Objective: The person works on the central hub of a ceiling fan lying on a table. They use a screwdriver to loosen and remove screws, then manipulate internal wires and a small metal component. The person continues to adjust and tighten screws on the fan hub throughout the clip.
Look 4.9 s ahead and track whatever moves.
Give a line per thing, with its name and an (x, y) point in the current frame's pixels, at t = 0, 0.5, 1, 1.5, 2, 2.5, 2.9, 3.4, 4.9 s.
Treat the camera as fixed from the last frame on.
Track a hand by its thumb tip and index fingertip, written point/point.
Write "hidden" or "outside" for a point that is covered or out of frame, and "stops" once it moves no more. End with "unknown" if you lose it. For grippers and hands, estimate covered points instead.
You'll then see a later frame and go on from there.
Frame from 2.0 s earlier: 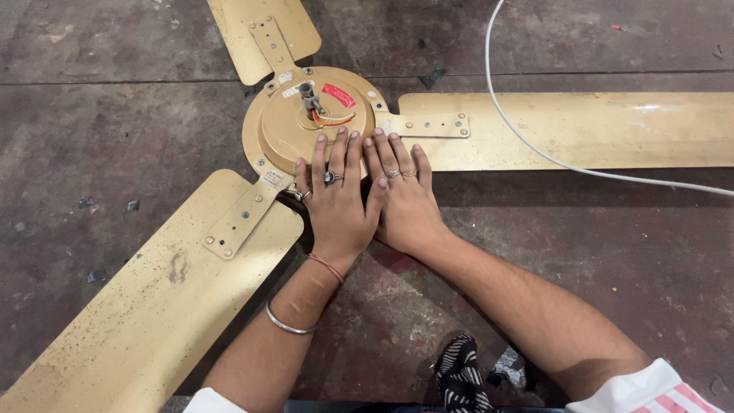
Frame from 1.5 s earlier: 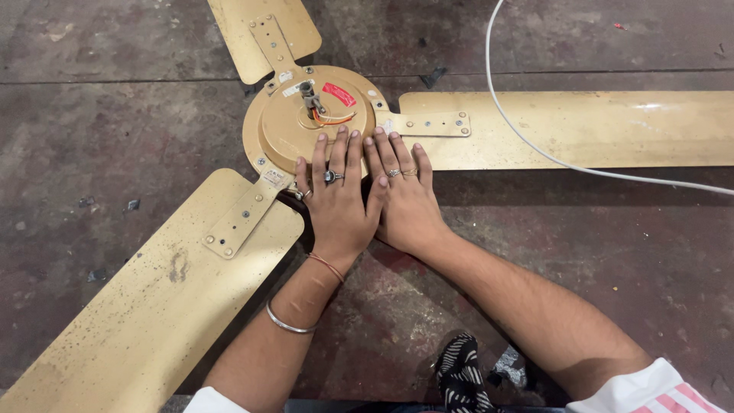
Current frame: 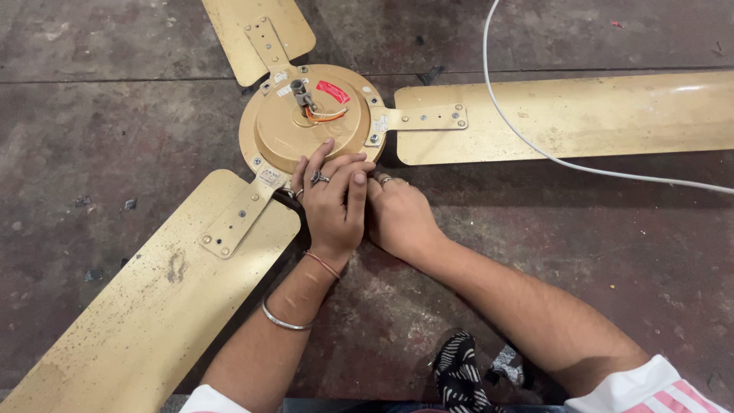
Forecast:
black-handled screwdriver: hidden hidden (444, 123) (485, 57) (435, 42) (376, 121) (363, 126) (365, 123) (368, 247)
small silver metal clamp: (307, 100) (307, 100) (307, 100) (307, 100) (312, 98) (315, 97) (312, 89) (308, 81) (307, 83)
left hand: (359, 173)/(370, 168) (365, 172)/(370, 165) (371, 171)/(371, 163) (372, 172)/(374, 167) (304, 100)/(290, 71) (306, 100)/(300, 78) (319, 101)/(300, 88) (322, 111)/(298, 82) (328, 146)/(328, 130)
right hand: (368, 206)/(366, 185) (371, 187)/(374, 189) (414, 90)/(422, 135) (528, 86)/outside (405, 61)/(403, 37) (371, 134)/(350, 109) (357, 134)/(347, 119) (351, 113)/(348, 88) (391, 250)/(380, 202)

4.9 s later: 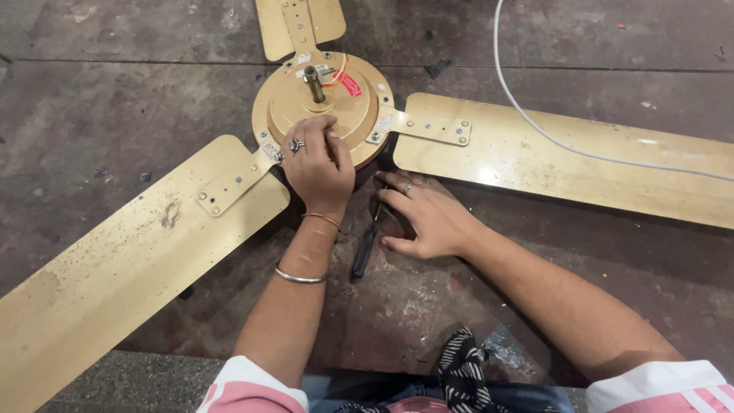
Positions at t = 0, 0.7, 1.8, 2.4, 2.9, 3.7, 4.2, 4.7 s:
small silver metal clamp: (312, 72) (312, 72) (315, 71) (317, 72) (315, 69) (331, 71) stops
left hand: (332, 136)/(332, 120) (333, 110)/(279, 68) (323, 96)/(305, 64) (310, 84)/(309, 80) (308, 84)/(309, 84) (311, 86)/(306, 76) (258, 86)/(188, 90) (334, 106)/(317, 53)
right hand: (390, 242)/(381, 194) (380, 191)/(371, 178) (324, 74)/(330, 77) (324, 81)/(326, 64) (318, 76)/(318, 68) (321, 82)/(328, 63) (318, 88)/(313, 62) (329, 84)/(324, 61)

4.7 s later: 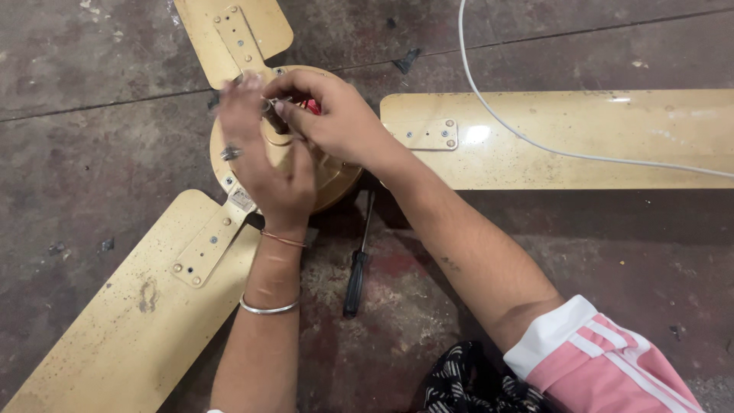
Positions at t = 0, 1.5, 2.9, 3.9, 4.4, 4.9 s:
left hand: (290, 136)/(257, 85) (266, 123)/(258, 96) (279, 116)/(273, 91) (278, 114)/(271, 89) (277, 116)/(269, 90) (267, 113)/(260, 89)
right hand: (281, 110)/(271, 85) (279, 120)/(274, 86) (292, 112)/(285, 97) (294, 111)/(286, 92) (292, 114)/(286, 90) (285, 101)/(293, 92)

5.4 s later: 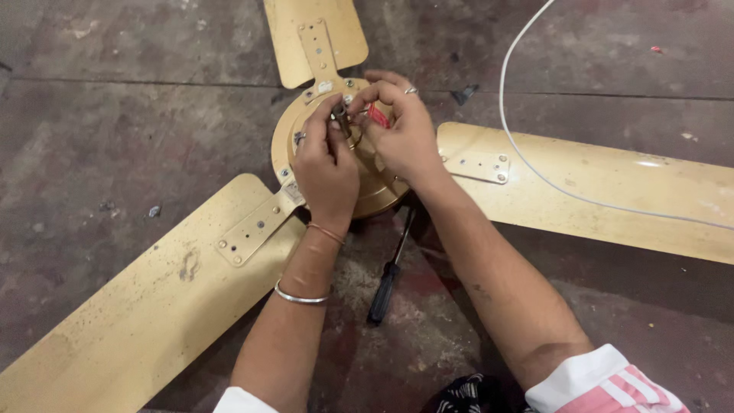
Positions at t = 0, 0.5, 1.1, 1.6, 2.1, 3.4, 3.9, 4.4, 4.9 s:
right hand: (360, 118)/(354, 107) (353, 119)/(365, 97) (360, 124)/(358, 99) (359, 114)/(367, 93) (357, 120)/(359, 102) (355, 122)/(359, 105) (380, 126)/(357, 105) (389, 134)/(359, 109) (384, 129)/(365, 113)

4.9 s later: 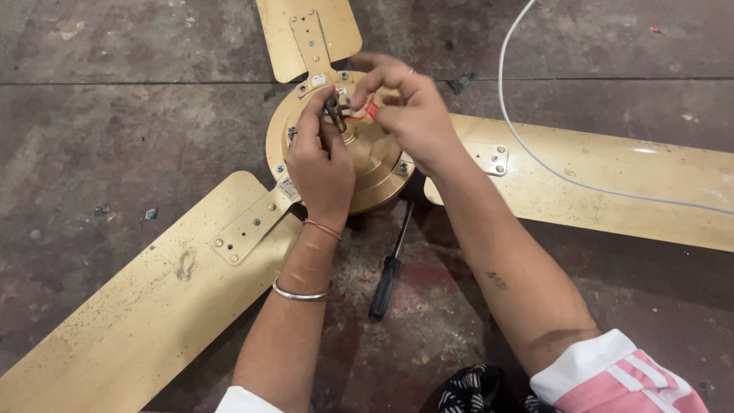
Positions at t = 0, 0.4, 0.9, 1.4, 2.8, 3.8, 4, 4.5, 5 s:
small silver metal clamp: (353, 104) (353, 105) (346, 102) (352, 106) (420, 47) (420, 47) (420, 47) hidden hidden
right hand: (380, 118)/(360, 101) (382, 129)/(351, 98) (380, 114)/(352, 85) (376, 113)/(358, 85) (360, 120)/(355, 104) (433, 85)/(439, 62) (436, 92)/(439, 68) (415, 92)/(403, 36) (417, 101)/(416, 57)

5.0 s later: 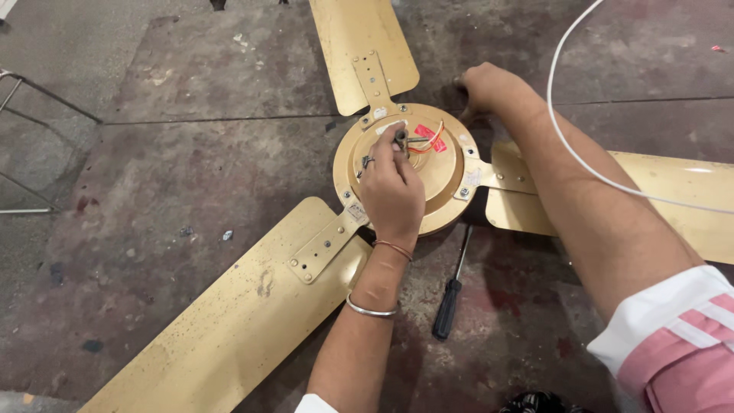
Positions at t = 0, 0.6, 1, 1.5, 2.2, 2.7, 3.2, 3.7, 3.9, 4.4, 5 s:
small silver metal clamp: hidden hidden (429, 133) (418, 142) (428, 136) (421, 141) (424, 138) (453, 121) (437, 129) (438, 126) (438, 136)
left hand: (396, 152)/(399, 123) (391, 144)/(388, 130) (394, 144)/(393, 138) (395, 144)/(394, 143) (396, 142)/(394, 139) stops
right hand: (465, 128)/(462, 87) (431, 108)/(420, 97) (427, 137)/(422, 124) (410, 139)/(419, 126) (410, 148)/(421, 117) (415, 156)/(418, 136) (417, 148)/(417, 128) (445, 128)/(435, 108) (432, 134)/(426, 118) (424, 138)/(423, 121) (422, 140)/(439, 132)

